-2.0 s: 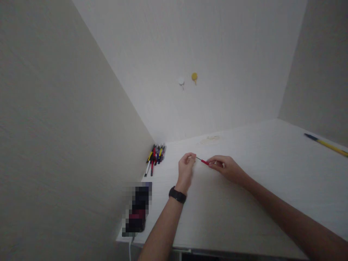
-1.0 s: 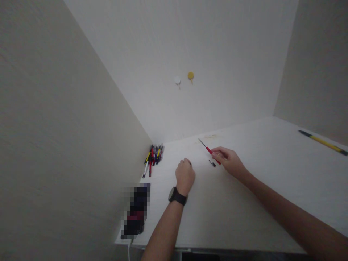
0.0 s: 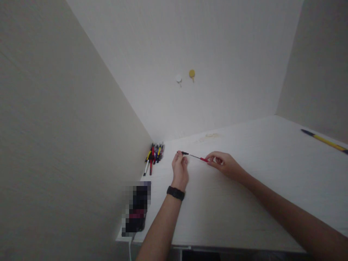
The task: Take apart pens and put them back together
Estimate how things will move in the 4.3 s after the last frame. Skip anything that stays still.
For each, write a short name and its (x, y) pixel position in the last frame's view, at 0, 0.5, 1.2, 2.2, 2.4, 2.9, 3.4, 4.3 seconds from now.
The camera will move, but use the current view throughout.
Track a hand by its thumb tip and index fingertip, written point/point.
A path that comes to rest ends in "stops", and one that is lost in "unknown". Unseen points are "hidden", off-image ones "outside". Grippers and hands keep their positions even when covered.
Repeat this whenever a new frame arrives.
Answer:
black pen grip tip: (184, 153) (185, 153) (194, 156) (200, 157) (201, 157) (200, 158) stops
left hand: (181, 151)/(182, 154) (183, 151)/(184, 154) (192, 153)/(191, 154) (199, 157)/(197, 156) (200, 158)/(198, 156) (199, 157)/(197, 156) (198, 156)/(196, 157) (196, 155)/(195, 157)

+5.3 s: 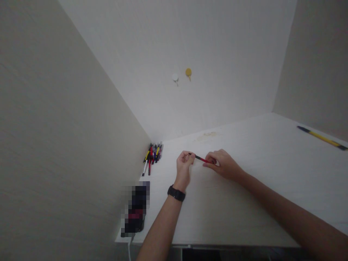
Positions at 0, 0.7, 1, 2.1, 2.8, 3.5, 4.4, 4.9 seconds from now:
red pen: (206, 161) (202, 162) (200, 163) (192, 156) (191, 157) (192, 157) (195, 160) (193, 161)
black pen clicker cap: hidden (212, 161) (211, 160) (206, 159) (205, 160) (205, 161) (206, 165) hidden
left hand: (195, 154)/(194, 156) (189, 152)/(191, 153) (187, 152)/(187, 152) (177, 151)/(177, 153) (177, 150)/(177, 153) (177, 150)/(177, 152) (183, 151)/(183, 152) (180, 150)/(181, 151)
right hand: (203, 164)/(207, 164) (210, 154)/(210, 162) (212, 158)/(216, 160) (207, 160)/(207, 160) (206, 160)/(207, 161) (205, 161)/(207, 162) (206, 165)/(207, 163) (205, 169)/(202, 168)

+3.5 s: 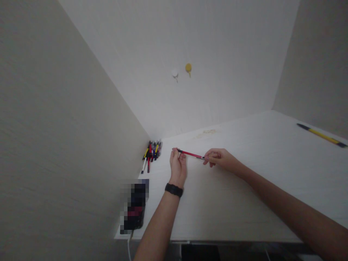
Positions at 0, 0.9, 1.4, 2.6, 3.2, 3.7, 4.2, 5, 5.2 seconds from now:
red pen: (191, 154) (194, 157) (192, 158) (228, 137) (268, 137) (312, 138) stops
red pen: (149, 162) (149, 162) (149, 162) (149, 162) (149, 162) (149, 162) (149, 162) (170, 155) (176, 152)
left hand: (176, 147)/(176, 149) (182, 148)/(182, 150) (179, 147)/(180, 148) (189, 152)/(187, 151) (191, 151)/(192, 153) (193, 153)/(195, 158) (177, 153)/(176, 155) (149, 163)/(147, 160) (150, 162)/(147, 156)
right hand: (204, 158)/(206, 159) (205, 162)/(206, 160) (204, 166)/(201, 165) (232, 139)/(231, 142) unknown

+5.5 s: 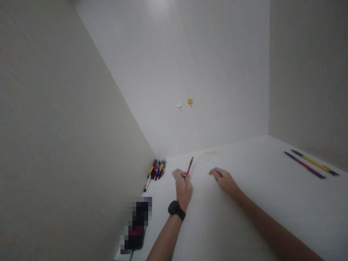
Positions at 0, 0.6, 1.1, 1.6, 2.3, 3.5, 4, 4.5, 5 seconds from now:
red pen: (189, 169) (210, 184) (204, 189) stops
left hand: (185, 176)/(185, 177) (192, 171)/(196, 171) (194, 175)/(197, 172) (193, 176)/(196, 179) (192, 174)/(195, 177) stops
right hand: (212, 171)/(211, 176) (206, 175)/(207, 180) (202, 184)/(202, 191) stops

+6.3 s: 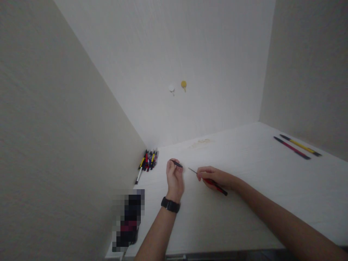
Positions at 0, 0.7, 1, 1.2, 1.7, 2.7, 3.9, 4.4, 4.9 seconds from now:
red pen: (212, 183) (211, 171) (210, 174) (210, 182) (211, 180) (210, 179) (209, 183) (209, 184) (207, 165)
black pen grip tip: (177, 163) (184, 173) (185, 174) (185, 175) stops
thin ink refill: (193, 171) (199, 155) (196, 158) (194, 170) (195, 166) (195, 166) (194, 171) (197, 177) (197, 177)
left hand: (173, 161)/(176, 161) (189, 170)/(188, 167) (187, 164)/(187, 165) (191, 165)/(191, 163) (179, 162)/(181, 165) (191, 166)/(194, 167) (175, 162)/(177, 163) (174, 163)/(177, 164) (192, 167)/(190, 163)
right hand: (198, 176)/(200, 181) (202, 160)/(202, 166) (200, 164)/(201, 169) (197, 173)/(199, 178) (200, 171)/(201, 175) (199, 170)/(200, 175) (197, 175)/(200, 179) (195, 177)/(204, 181) (203, 167)/(205, 166)

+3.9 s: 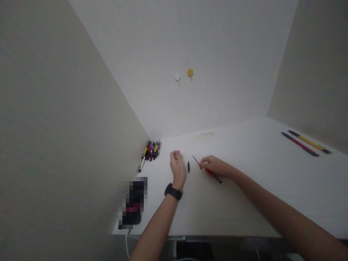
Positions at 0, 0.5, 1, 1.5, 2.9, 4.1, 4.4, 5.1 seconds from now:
red pen: (211, 173) (211, 175) (210, 157) (198, 156) (189, 155) (203, 154) (204, 153) (211, 147)
left hand: (178, 152)/(180, 153) (176, 153)/(179, 154) (196, 157)/(193, 154) (193, 156)/(192, 156) (185, 152)/(185, 153) (200, 160)/(198, 156) (199, 159)/(199, 157) (197, 158)/(197, 158)
right hand: (199, 165)/(202, 170) (197, 167)/(206, 171) (206, 158)/(208, 158) (207, 155)/(206, 158) (207, 164)/(208, 162) (207, 152)/(206, 152) (207, 151)/(207, 151) (213, 144)/(214, 146)

